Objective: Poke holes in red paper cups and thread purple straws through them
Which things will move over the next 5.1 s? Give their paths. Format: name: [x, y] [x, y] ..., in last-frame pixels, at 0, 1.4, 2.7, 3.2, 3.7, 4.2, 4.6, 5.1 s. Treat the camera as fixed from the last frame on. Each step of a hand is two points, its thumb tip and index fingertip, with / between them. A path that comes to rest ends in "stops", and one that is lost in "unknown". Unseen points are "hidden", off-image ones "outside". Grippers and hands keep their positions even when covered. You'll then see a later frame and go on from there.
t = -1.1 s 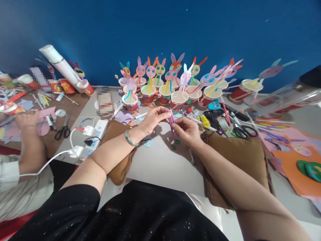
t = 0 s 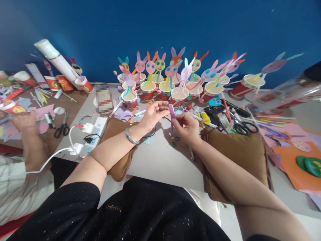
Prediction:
bunch of purple straws: [173, 117] [175, 115] [174, 117] [176, 125] [171, 118] [170, 123] [167, 124] [167, 126]
black bottle lid: [313, 74] [313, 74] [313, 74] [313, 74] [313, 74] [313, 74] [313, 74] outside
left hand: [171, 111]/[167, 104] [174, 110]/[170, 110] [176, 111]/[170, 114] [176, 112]/[168, 116] [167, 99]/[171, 114] [173, 107]/[173, 112] [173, 106]/[171, 111] [177, 110]/[174, 115]
right hand: [171, 119]/[175, 123] [170, 118]/[173, 122] [175, 117]/[172, 123] [174, 118]/[169, 128] [171, 117]/[173, 123] [168, 115]/[168, 121] [196, 108]/[200, 107] [297, 60]/outside

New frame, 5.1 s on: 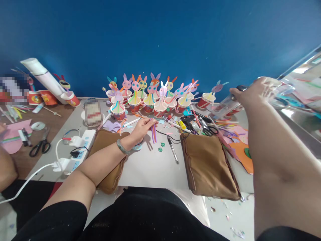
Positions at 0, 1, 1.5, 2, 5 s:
clear water bottle: [227, 106] [227, 106] [227, 106] [235, 101] hidden

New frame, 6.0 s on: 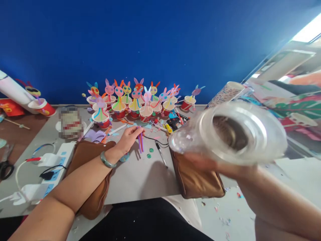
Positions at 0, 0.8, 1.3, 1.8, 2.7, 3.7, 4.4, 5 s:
bunch of purple straws: [140, 141] [139, 141] [140, 139] [140, 140] [137, 138] [138, 132] stops
clear water bottle: [221, 135] [208, 102] [200, 110] stops
black bottle lid: hidden [211, 137] [211, 137] [211, 135] [199, 93] hidden hidden hidden
left hand: [145, 128]/[144, 132] [144, 127]/[143, 131] [144, 126]/[142, 130] [143, 126]/[142, 130] [141, 123]/[141, 128] [132, 115]/[143, 123] [140, 122]/[142, 128] [143, 125]/[142, 129]
right hand: [186, 150]/[193, 119] [199, 105]/[209, 103] [202, 124]/[210, 122] [205, 134]/[210, 131] [188, 94]/[192, 89] [135, 139]/[139, 144] [135, 141]/[136, 145] [135, 139]/[138, 142]

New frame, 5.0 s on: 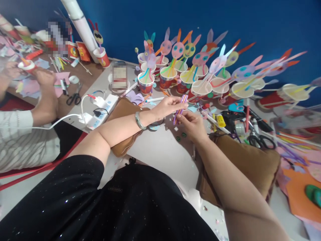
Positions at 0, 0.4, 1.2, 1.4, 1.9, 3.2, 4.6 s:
bunch of purple straws: [180, 110] [180, 109] [176, 115] [168, 128] [171, 134] [164, 129] [161, 128]
red paper cup: hidden hidden hidden hidden outside outside [180, 92]
left hand: [193, 102]/[188, 107] [194, 104]/[186, 111] [185, 102]/[180, 109] [182, 115]/[179, 120] [180, 132]/[173, 126] [168, 128]/[172, 122] [186, 104]/[187, 96]
right hand: [175, 114]/[176, 119] [174, 116]/[177, 120] [210, 105]/[215, 106] outside outside outside [238, 133]/[242, 134]

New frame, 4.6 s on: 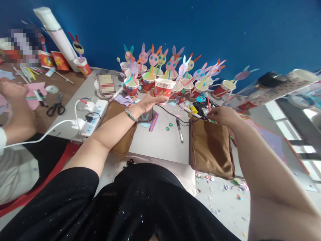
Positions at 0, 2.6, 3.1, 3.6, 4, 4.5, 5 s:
red paper cup: [164, 90] hidden [163, 92] [162, 92] [165, 92] [172, 96] [160, 88]
small black scissors: [211, 115] [174, 117] [176, 113] [178, 109] [180, 105] [177, 111] [163, 115]
pink paper scrap: hidden [167, 108] [185, 132] [211, 169] stops
right hand: [207, 117]/[209, 117] [176, 114]/[171, 113] unknown

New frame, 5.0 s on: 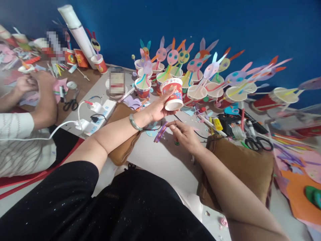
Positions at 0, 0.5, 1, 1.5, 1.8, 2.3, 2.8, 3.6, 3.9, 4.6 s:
red paper cup: [173, 94] [174, 99] [175, 100] [176, 101] [176, 102] [174, 103] [174, 103] [174, 104] [175, 105] [178, 102]
small black scissors: [171, 127] [172, 122] [175, 119] [176, 117] [178, 118] [177, 118] [177, 118] [177, 118] [178, 117] [180, 116]
left hand: [175, 84]/[178, 96] [176, 87]/[179, 101] [178, 91]/[182, 100] [175, 91]/[181, 98] [174, 90]/[180, 102] [173, 92]/[178, 104] [174, 92]/[178, 103] [174, 93]/[178, 105] [176, 94]/[179, 106] [179, 93]/[181, 103]
right hand: [169, 124]/[168, 129] [171, 125]/[168, 128] [176, 120]/[174, 129] [178, 117]/[174, 127] [179, 116]/[174, 127] [177, 115]/[174, 126] [177, 116]/[175, 127] [177, 115]/[175, 127] [177, 114]/[176, 126] [179, 112]/[178, 123]

